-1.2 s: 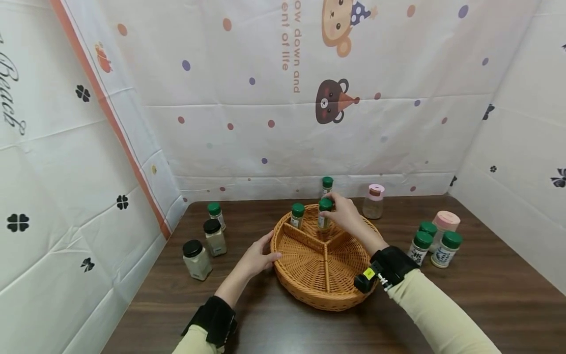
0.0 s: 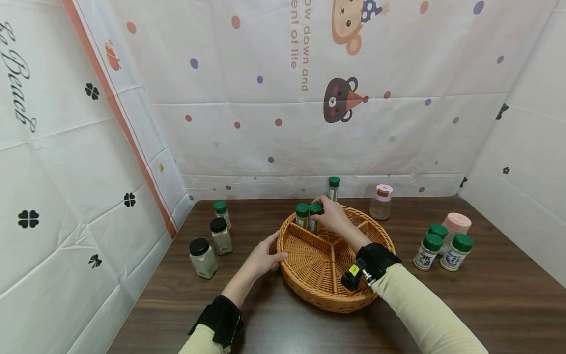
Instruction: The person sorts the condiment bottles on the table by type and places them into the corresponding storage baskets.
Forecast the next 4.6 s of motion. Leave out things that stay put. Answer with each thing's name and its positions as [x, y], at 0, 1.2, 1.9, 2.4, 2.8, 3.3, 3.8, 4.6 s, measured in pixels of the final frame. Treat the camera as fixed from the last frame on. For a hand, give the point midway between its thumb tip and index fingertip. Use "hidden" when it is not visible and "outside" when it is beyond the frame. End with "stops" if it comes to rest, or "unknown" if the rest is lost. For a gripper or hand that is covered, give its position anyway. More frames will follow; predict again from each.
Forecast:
right hand: [314, 212] [331, 209] [357, 211] [376, 212] [390, 214] [410, 216] [443, 216] [447, 232]

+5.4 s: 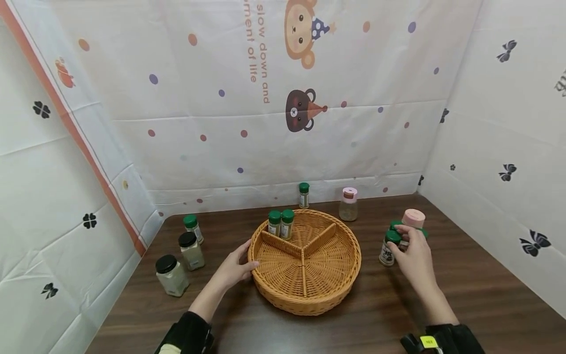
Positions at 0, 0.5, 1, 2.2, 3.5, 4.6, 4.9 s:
green-capped spice bottle: [388, 248] [391, 250] [390, 252] [380, 243] [355, 216] [319, 214] [311, 215]
right hand: [398, 236] [400, 238] [399, 238] [385, 230] [359, 204] [321, 204] [314, 206]

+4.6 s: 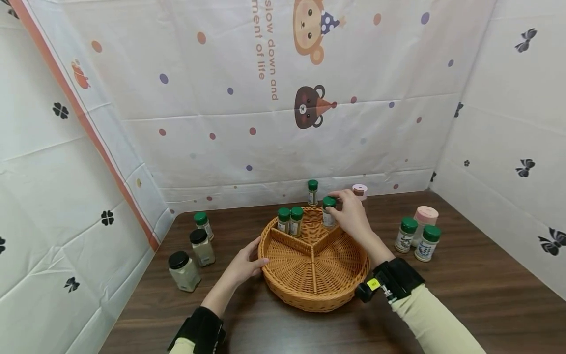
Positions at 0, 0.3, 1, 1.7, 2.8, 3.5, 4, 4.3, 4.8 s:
green-capped spice bottle: [329, 212] [321, 214] [311, 216] stops
right hand: [330, 202] [323, 204] [312, 206] [308, 207] [328, 206] [345, 207] [355, 211] [359, 215] [364, 221]

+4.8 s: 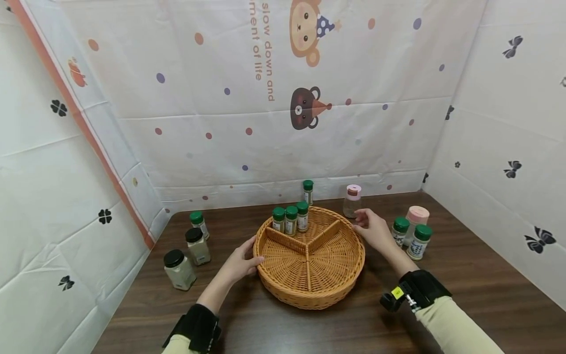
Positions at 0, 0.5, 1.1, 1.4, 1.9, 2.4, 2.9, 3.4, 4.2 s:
right hand: [358, 220] [361, 223] [366, 228] [369, 231] [374, 238] [375, 242] [377, 246] [388, 251] [418, 257]

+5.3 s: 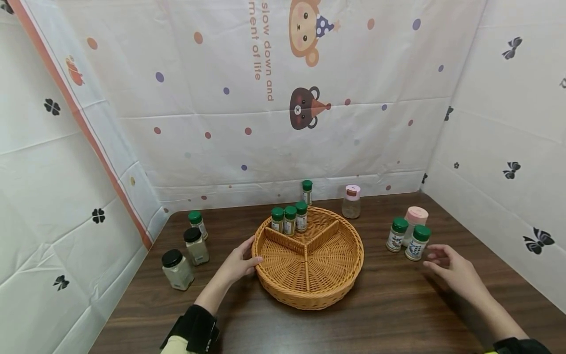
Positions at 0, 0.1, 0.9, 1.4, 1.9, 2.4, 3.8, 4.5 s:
green-capped bottle with blue and white label: [417, 243] [417, 243] [417, 243] [417, 242] [417, 246] [420, 245] [383, 233] [355, 217]
right hand: [432, 256] [432, 255] [433, 242] [428, 239] [426, 242] [429, 240] [390, 228] [361, 211]

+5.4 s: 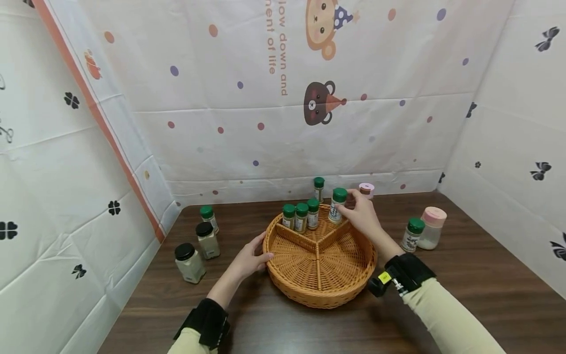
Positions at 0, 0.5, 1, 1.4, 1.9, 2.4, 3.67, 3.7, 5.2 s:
green-capped bottle with blue and white label: [338, 206] [330, 208] [325, 212] stops
green-capped spice bottle: [412, 235] [412, 235] [412, 235] [412, 235] [412, 235] [412, 235] [410, 237] [411, 238] [390, 236]
right hand: [343, 200] [334, 203] [330, 207] [338, 205] [355, 209] [371, 215] [418, 227] [417, 227] [394, 226]

